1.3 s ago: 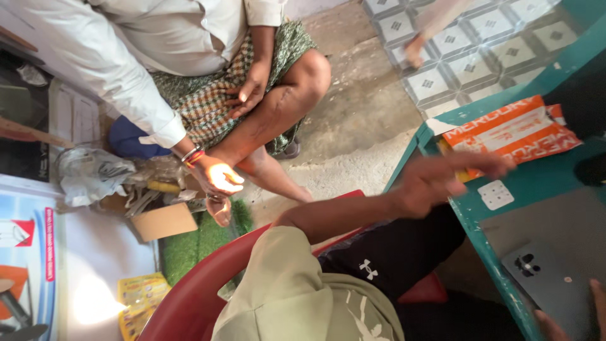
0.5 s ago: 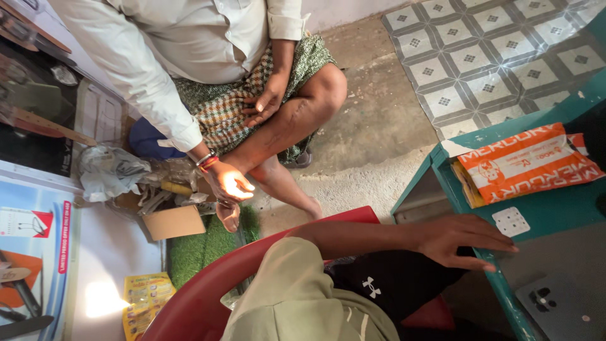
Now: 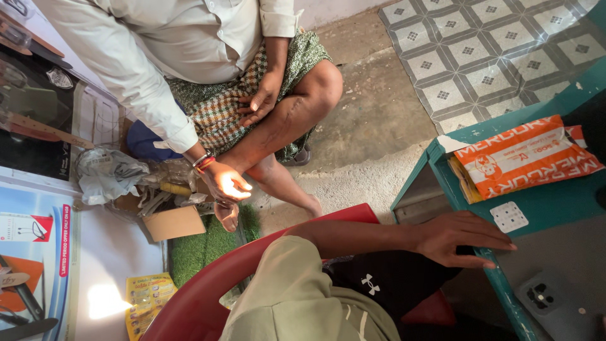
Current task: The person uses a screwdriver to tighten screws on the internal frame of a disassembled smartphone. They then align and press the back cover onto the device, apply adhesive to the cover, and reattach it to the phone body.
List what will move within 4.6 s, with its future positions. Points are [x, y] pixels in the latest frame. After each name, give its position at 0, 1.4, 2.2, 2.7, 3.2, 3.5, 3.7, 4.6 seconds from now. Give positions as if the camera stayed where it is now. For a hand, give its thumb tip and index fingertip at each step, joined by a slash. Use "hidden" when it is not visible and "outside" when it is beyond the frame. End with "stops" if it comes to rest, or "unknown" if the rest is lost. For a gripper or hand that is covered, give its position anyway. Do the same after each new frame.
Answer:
gray-blue phone back cover: [562, 308] [576, 321] outside outside outside outside outside outside
left hand: [487, 269]/[511, 251] [507, 278]/[546, 239] [520, 311]/[573, 285] [486, 314]/[560, 283] [490, 307]/[551, 281] [488, 306]/[551, 282] [487, 307]/[550, 282] [519, 244]/[541, 209]
right hand: [522, 324]/[563, 308] outside/[598, 336] outside outside outside outside outside outside

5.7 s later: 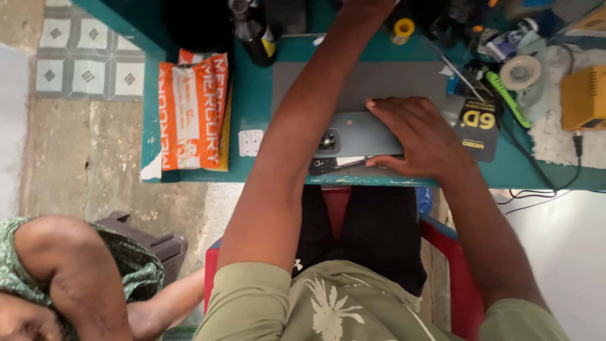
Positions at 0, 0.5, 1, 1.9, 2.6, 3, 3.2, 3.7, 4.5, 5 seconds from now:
gray-blue phone back cover: [367, 134] [363, 136] [353, 150] [353, 150] [350, 142] [349, 139] [353, 134] [374, 122] [353, 115] [321, 118]
phone frame with black battery and white sticker: hidden hidden hidden [348, 104] [348, 109] [265, 72] [251, 77] [249, 85] [265, 76] [250, 81]
right hand: [368, 167]/[371, 104] [366, 165]/[369, 104] [380, 142]/[398, 95] [346, 94]/[343, 51] [359, 101]/[354, 50] [324, 156]/[318, 143] [334, 170]/[340, 107] [362, 164]/[377, 78] [316, 177]/[319, 118] [362, 122]/[380, 96]

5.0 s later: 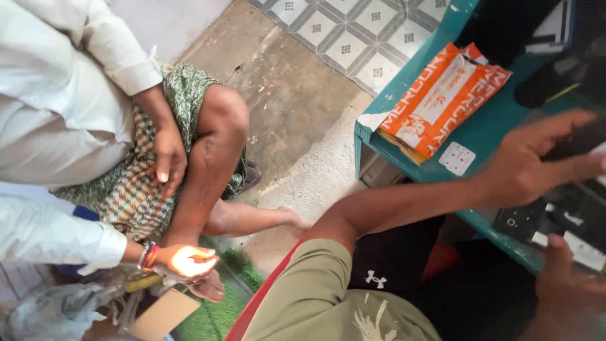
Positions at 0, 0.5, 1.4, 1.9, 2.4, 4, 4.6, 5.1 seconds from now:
gray-blue phone back cover: [582, 216] [582, 216] [582, 216] [582, 216] [582, 216] [582, 216] [582, 216] outside
phone frame with black battery and white sticker: [580, 147] [547, 150] outside outside outside hidden hidden hidden
left hand: [593, 168]/[596, 146] [572, 172]/[575, 144] [584, 167]/[584, 155] outside outside outside outside outside
right hand: [544, 239]/[591, 239] [533, 228]/outside [547, 229]/[580, 229] outside unknown

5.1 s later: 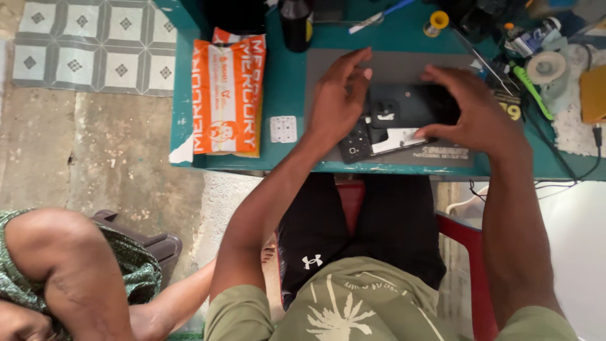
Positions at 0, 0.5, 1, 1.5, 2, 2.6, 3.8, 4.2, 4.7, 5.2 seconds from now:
gray-blue phone back cover: [415, 105] [411, 103] [390, 130] [387, 131] stops
left hand: [365, 75]/[366, 49] [365, 153]/[353, 109] [365, 167]/[353, 106] [359, 167]/[354, 110] [356, 167]/[353, 112] [357, 168]/[354, 130] [356, 162]/[352, 130] stops
right hand: [419, 134]/[430, 67] [431, 117]/[425, 101] [419, 133]/[402, 128] [406, 160]/[401, 118] [404, 159]/[397, 124] [404, 160]/[397, 126] [392, 157]/[402, 116] [392, 162]/[406, 90] [397, 167]/[384, 84] [401, 166]/[375, 86]

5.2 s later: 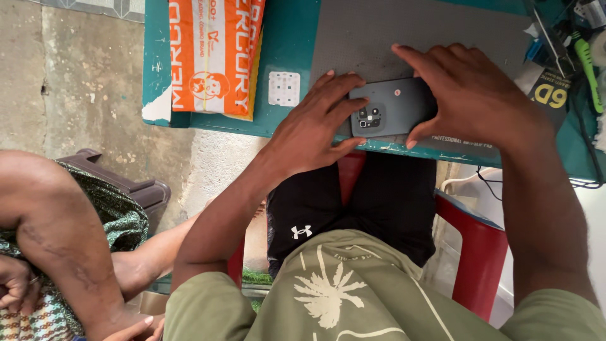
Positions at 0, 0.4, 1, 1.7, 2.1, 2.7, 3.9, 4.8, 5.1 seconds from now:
gray-blue phone back cover: [401, 106] [404, 105] [402, 105] [408, 103] [409, 103] [402, 106] [405, 106] [350, 85] [346, 81]
left hand: [362, 145]/[365, 103] [364, 145]/[366, 104] [363, 144]/[365, 103] [363, 144]/[365, 104] [364, 144]/[365, 105] [361, 144]/[366, 107] [362, 147]/[364, 81] [350, 107]/[354, 83] [342, 89]/[336, 55]
right hand: [416, 150]/[402, 49] [421, 150]/[408, 58] [416, 146]/[413, 78] [443, 134]/[439, 89] [439, 137]/[437, 92] [403, 146]/[400, 99] [435, 140]/[439, 78] [437, 121]/[390, 125] outside

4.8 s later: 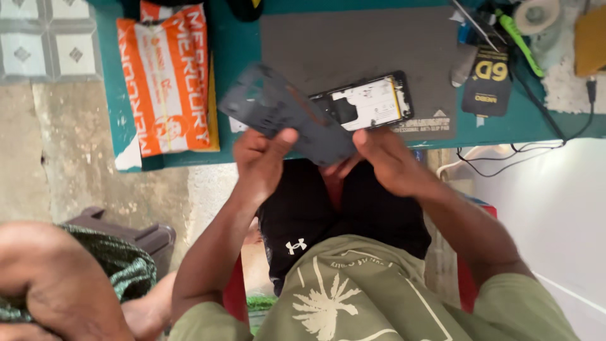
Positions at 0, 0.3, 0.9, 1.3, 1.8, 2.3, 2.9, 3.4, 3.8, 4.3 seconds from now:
gray-blue phone back cover: [287, 116] [286, 112] [286, 112] [288, 114] [328, 132] [312, 143] [333, 148] [322, 156] [326, 165] [317, 156]
adhesive tube with blue cap: hidden hidden hidden [486, 53] [377, 177] [330, 159] [355, 181] [338, 194] [345, 206] [332, 191]
left hand: [294, 134]/[294, 112] [283, 120]/[272, 93] [284, 121]/[263, 85] [287, 123]/[256, 79] [340, 183]/[335, 140] [331, 173]/[321, 159] [328, 181]/[340, 160] [335, 184]/[338, 171] [334, 188]/[339, 183] [331, 177]/[335, 167]
right hand: [364, 131]/[333, 142] [507, 43]/[496, 35] [548, 1]/outside [458, 106]/[475, 93] [374, 179]/[371, 170] [348, 162]/[361, 119] [365, 139]/[373, 104] [341, 170]/[342, 156] [341, 171]/[338, 168] [347, 174]/[342, 161]

